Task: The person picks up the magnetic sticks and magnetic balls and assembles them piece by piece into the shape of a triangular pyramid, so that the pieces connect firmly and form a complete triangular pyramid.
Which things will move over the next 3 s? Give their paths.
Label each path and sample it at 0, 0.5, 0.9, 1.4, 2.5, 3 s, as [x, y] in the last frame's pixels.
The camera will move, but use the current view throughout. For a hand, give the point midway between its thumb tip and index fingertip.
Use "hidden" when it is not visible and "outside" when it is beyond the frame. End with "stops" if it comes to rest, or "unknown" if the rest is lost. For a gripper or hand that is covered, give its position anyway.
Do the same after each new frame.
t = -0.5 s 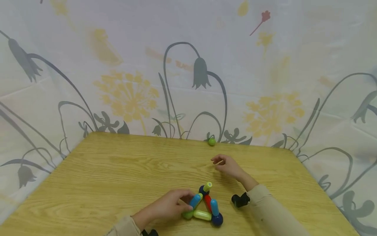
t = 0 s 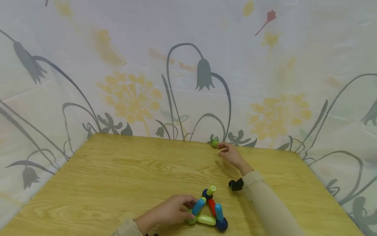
green magnetic ball: [215, 143] [215, 144] [217, 156] [219, 170] [210, 195] [210, 192]
right hand: [219, 149] [217, 145] [217, 155] [218, 169] [210, 193] [218, 200]

